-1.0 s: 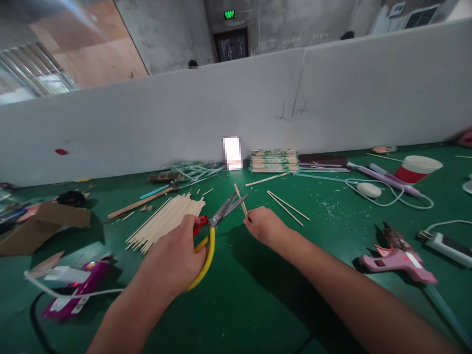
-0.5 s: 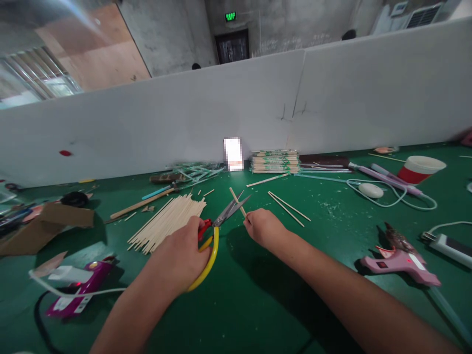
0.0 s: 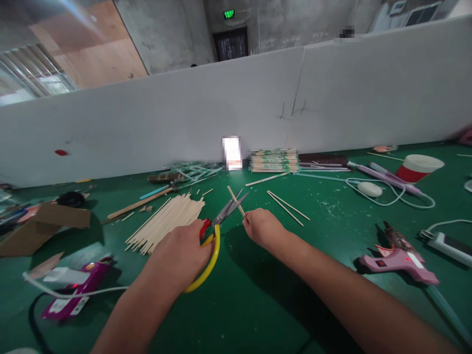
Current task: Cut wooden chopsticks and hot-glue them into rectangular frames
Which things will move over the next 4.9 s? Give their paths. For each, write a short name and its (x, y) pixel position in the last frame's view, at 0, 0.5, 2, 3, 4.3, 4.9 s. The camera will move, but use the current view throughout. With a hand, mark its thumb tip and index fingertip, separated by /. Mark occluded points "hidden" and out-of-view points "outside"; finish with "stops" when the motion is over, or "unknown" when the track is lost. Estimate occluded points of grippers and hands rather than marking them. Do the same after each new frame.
red and yellow scissors: (217, 221) (209, 212) (224, 226) stops
short wooden chopstick: (240, 208) (275, 197) hidden hidden hidden hidden
wooden chopstick: (237, 203) (243, 198) (246, 208) stops
left hand: (213, 237)/(204, 242) (217, 223)/(206, 240) (221, 241)/(225, 239) (218, 238)/(221, 238) (221, 237)/(220, 241) (223, 236)/(221, 240)
right hand: (247, 222)/(247, 226) (280, 209)/(281, 211) (241, 209)/(242, 210) stops

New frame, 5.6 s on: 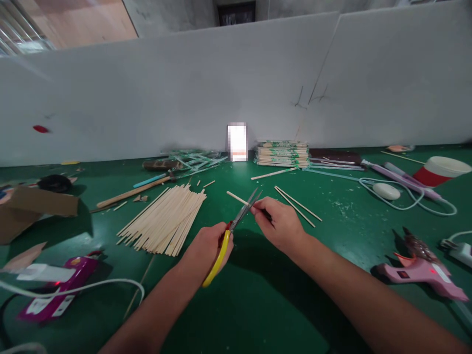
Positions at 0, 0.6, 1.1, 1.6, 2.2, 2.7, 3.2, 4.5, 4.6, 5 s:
red and yellow scissors: (231, 227) (230, 226) (232, 224) (218, 212) stops
short wooden chopstick: hidden hidden hidden hidden (293, 212) (293, 212) hidden (269, 225) (265, 220) (267, 206)
wooden chopstick: (256, 208) (256, 205) (258, 200) (269, 197) (247, 221) (254, 205) (265, 201) (266, 209) (263, 215) (268, 202)
small chopstick offcut: hidden hidden hidden hidden (235, 223) (238, 208) hidden (215, 186) stops
left hand: (230, 235)/(225, 244) (231, 234)/(226, 243) (236, 234)/(231, 236) (213, 222)/(209, 211) (237, 224)/(231, 228) (233, 215)/(226, 227) (222, 170)/(217, 169) (264, 209)/(265, 215) (264, 208)/(265, 213) (268, 203)/(268, 203)
right hand: (253, 210)/(250, 212) (254, 208)/(251, 208) (260, 201)/(257, 199) (266, 199)/(267, 198) (248, 222)/(248, 222) (255, 208)/(252, 208) (265, 201)/(263, 203) (266, 211)/(268, 214) (265, 208)/(267, 209) (267, 193)/(264, 190)

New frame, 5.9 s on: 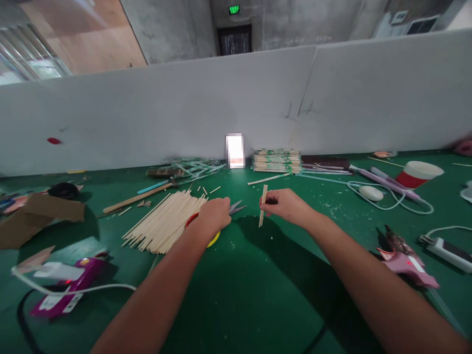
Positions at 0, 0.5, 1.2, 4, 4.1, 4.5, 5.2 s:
red and yellow scissors: (220, 213) (221, 211) (203, 214) stops
short wooden chopstick: (262, 206) (260, 205) (254, 209) (255, 210) (254, 209) (254, 208) (245, 196)
wooden chopstick: (264, 205) (261, 205) (256, 210) (256, 209) (256, 208) (256, 208) (247, 196)
left hand: (228, 216)/(228, 211) (231, 212)/(229, 210) (254, 193)/(254, 199) (255, 193)/(255, 197) (255, 193)/(255, 197) (255, 194)/(255, 197) (246, 186)/(248, 191)
right hand: (263, 207)/(262, 208) (259, 211)/(259, 213) (256, 216)/(256, 219) unknown

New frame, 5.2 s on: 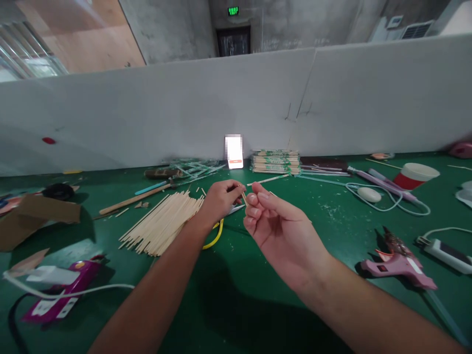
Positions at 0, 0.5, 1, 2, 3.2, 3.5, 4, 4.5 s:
red and yellow scissors: (222, 217) (222, 217) (223, 213) (231, 191) stops
longer wooden chopstick: (287, 211) (287, 211) (286, 213) (284, 217) (243, 235) (238, 227) (243, 227) (255, 229)
longer wooden chopstick: (290, 207) (290, 207) (289, 210) (287, 214) (243, 233) (238, 225) (245, 227) (256, 229)
short wooden chopstick: (244, 199) (249, 210) (281, 204) (293, 204) (283, 213) (284, 218) (277, 219) (255, 240)
wooden chopstick: (246, 198) (251, 209) (283, 204) (295, 204) (285, 213) (285, 216) (279, 218) (262, 239)
left hand: (245, 188)/(247, 193) (238, 180)/(241, 186) (218, 222)/(221, 213) (272, 205)/(284, 197) (235, 240)/(237, 240) (235, 233)/(234, 232) (246, 229)/(243, 229) (257, 231)/(255, 231)
right hand: (260, 196)/(257, 185) (245, 202)/(240, 207) (288, 209)/(287, 217) (300, 208)/(298, 216) (292, 214)/(290, 217) (292, 213)/(292, 217) (284, 226)/(287, 228) (259, 222)/(260, 225)

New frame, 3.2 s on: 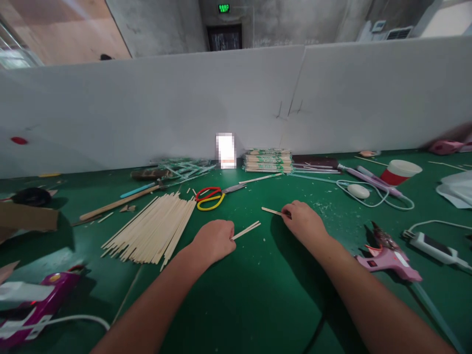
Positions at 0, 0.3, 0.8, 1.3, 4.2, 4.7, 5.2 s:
pink hot glue gun: (391, 258) (391, 258) (391, 258) (391, 258) (391, 258) (395, 255) (393, 242)
longer wooden chopstick: (236, 237) (231, 229) (236, 229) (247, 231) (227, 238) stops
longer wooden chopstick: (236, 235) (230, 227) (238, 229) (249, 231) (289, 221) stops
short wooden chopstick: (277, 212) (277, 218) (270, 219) (248, 242) (258, 233) stops
wooden chopstick: (278, 212) (278, 216) (272, 218) (255, 241) (247, 244) (247, 242) (255, 243)
left hand: (227, 242)/(230, 242) (227, 235)/(227, 234) (238, 231)/(235, 231) (249, 233)/(248, 233) (248, 247)/(248, 239) (248, 251)/(249, 245) (241, 244)/(256, 231)
right hand: (285, 214)/(283, 216) (285, 213)/(285, 216) (277, 225)/(280, 228) (252, 223)/(253, 227) (327, 244)/(337, 238) (376, 266)/(380, 266) unknown

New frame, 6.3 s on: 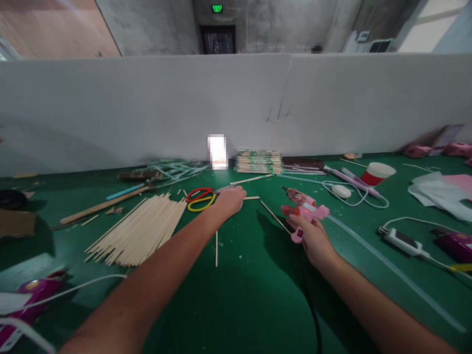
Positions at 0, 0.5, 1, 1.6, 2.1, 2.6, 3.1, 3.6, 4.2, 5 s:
pink hot glue gun: (308, 207) (310, 211) (313, 212) (302, 224) (267, 227) (267, 250) (248, 254) (245, 260) stops
wooden chopstick: (246, 199) (247, 202) (248, 201) (254, 250) (242, 250) stops
left hand: (242, 198)/(242, 199) (241, 204)/(242, 203) (242, 198)/(244, 198) (245, 246)/(247, 239) (212, 244)/(222, 239) (213, 251)/(222, 245) stops
right hand: (291, 215)/(285, 208) (293, 218)/(287, 212) (293, 219)/(289, 214) (287, 229)/(282, 229) (261, 236)/(261, 246) (264, 260)/(265, 268) (249, 271)/(246, 277) (245, 275)/(248, 285) (245, 275)/(252, 288) (245, 276)/(244, 284)

